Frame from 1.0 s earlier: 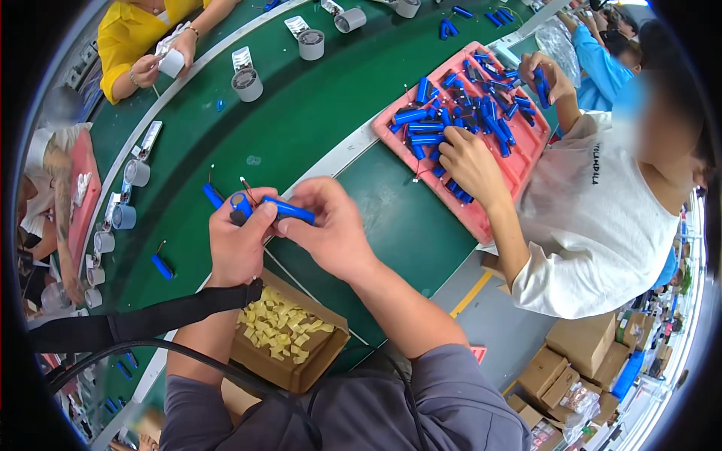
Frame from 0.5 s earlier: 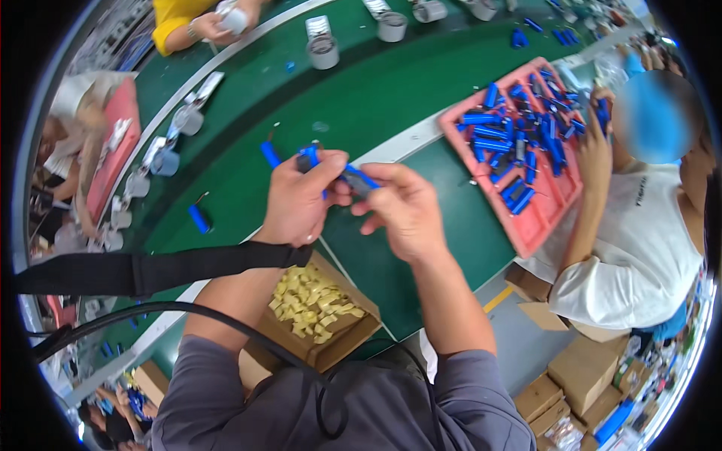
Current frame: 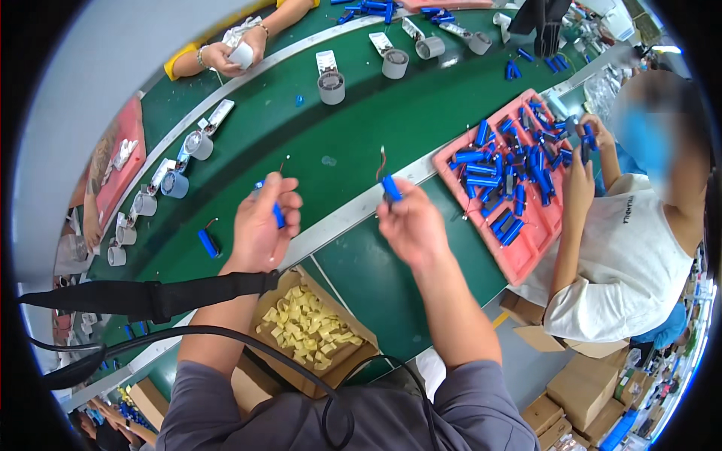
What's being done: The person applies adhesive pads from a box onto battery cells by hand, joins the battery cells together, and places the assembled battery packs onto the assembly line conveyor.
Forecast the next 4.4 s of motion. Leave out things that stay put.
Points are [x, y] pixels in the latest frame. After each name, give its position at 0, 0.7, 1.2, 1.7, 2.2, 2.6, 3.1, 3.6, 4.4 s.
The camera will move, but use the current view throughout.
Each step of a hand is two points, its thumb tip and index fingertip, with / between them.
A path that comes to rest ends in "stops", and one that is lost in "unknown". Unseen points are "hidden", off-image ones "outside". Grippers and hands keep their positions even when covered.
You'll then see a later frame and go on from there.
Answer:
blue battery cell with wire: [276, 212] [253, 185] [233, 207] [209, 212] [249, 212] [252, 217] [219, 235] [303, 189] hidden
blue battery cell with wire: [261, 186] [261, 186] [277, 189] [316, 204] [313, 224] [390, 223] hidden hidden hidden
blue battery cell with wire: [209, 244] [209, 244] [221, 233] [232, 225] [280, 224] [279, 222] [239, 231] [334, 184] hidden
left hand: [276, 174]/[294, 183] [271, 179]/[266, 192] [252, 205]/[247, 212] [220, 212]/[209, 224] [268, 216]/[259, 217] [266, 214]/[261, 212] [228, 227]/[225, 223] [315, 185]/[313, 192] [230, 245]/[242, 220]
right hand: [397, 193]/[395, 175] [327, 181]/[320, 173] [294, 193]/[299, 183] [343, 194]/[340, 187] [310, 216]/[306, 212] [383, 217]/[374, 211] outside [316, 187]/[312, 181] outside

